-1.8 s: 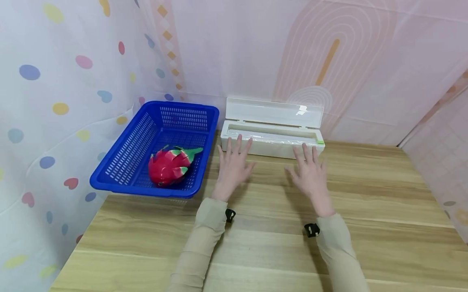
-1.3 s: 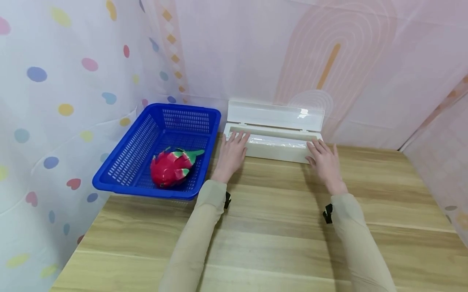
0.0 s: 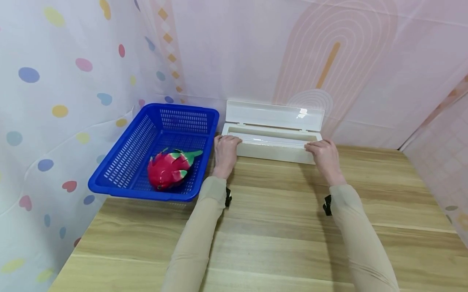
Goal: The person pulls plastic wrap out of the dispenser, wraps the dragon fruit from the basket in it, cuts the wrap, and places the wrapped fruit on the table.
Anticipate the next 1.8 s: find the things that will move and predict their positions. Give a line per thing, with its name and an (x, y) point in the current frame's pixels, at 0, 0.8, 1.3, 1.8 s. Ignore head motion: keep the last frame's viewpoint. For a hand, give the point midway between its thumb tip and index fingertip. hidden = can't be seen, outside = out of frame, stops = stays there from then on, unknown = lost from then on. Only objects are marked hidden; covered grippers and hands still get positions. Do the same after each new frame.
left hand: (229, 141) (228, 134) (229, 128) (229, 122)
right hand: (295, 148) (296, 141) (297, 135) (299, 129)

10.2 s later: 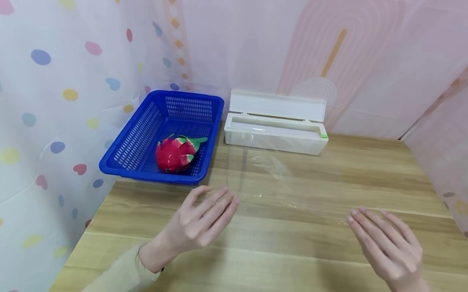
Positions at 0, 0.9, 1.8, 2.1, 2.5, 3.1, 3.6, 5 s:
clear plastic wrap sheet: (284, 174) (277, 190) (273, 192) stops
left hand: (222, 200) (211, 232) (210, 240) (209, 243) (215, 251) (214, 253) (214, 253) (210, 259)
right hand: (341, 218) (322, 247) (314, 255) (309, 258) (303, 263) (306, 270) (321, 264) (303, 239)

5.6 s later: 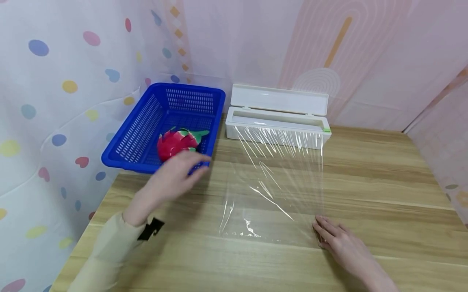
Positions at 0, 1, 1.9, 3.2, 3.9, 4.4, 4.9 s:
red dragon fruit: (178, 144) (181, 146) (182, 142) (265, 139) (282, 164) (281, 167) (281, 171)
left hand: (199, 165) (181, 142) (180, 140) (260, 145) (274, 169) (274, 172) (277, 179)

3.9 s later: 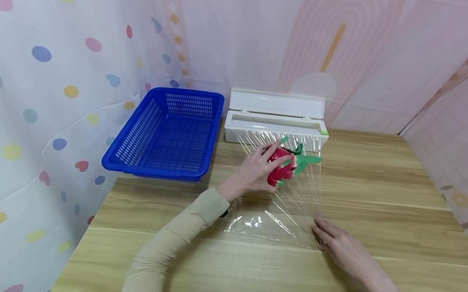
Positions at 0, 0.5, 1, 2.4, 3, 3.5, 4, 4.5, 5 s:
red dragon fruit: (280, 165) (279, 169) (279, 173) (275, 179) (275, 179) (275, 179) (275, 179) (275, 177) (279, 164)
clear plastic wrap sheet: (274, 191) (274, 193) (274, 195) (275, 191) (275, 190) (276, 187) (277, 176) (276, 169) (278, 160)
left hand: (273, 171) (273, 174) (276, 181) (223, 225) (221, 221) (218, 209) (219, 196) (223, 179) (223, 165)
right hand: (303, 234) (304, 234) (302, 234) (301, 239) (307, 234) (308, 228) (314, 214) (314, 188) (315, 169)

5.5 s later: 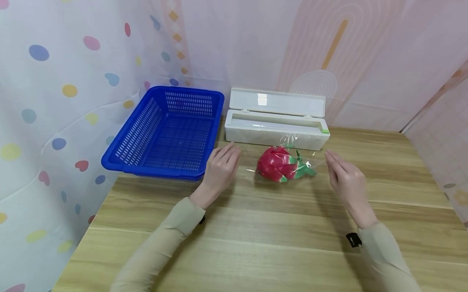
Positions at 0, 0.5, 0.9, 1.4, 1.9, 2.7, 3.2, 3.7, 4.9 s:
clear plastic wrap sheet: (279, 157) (280, 158) (281, 158) (280, 158) (280, 159) (282, 158) (284, 159) (294, 162) (294, 162)
left hand: (229, 152) (237, 143) (243, 140) (253, 145) (262, 154) (263, 151) (264, 142) (310, 127) (315, 139)
right hand: (315, 158) (307, 150) (299, 148) (291, 151) (283, 157) (289, 162) (305, 153) (317, 133) (316, 135)

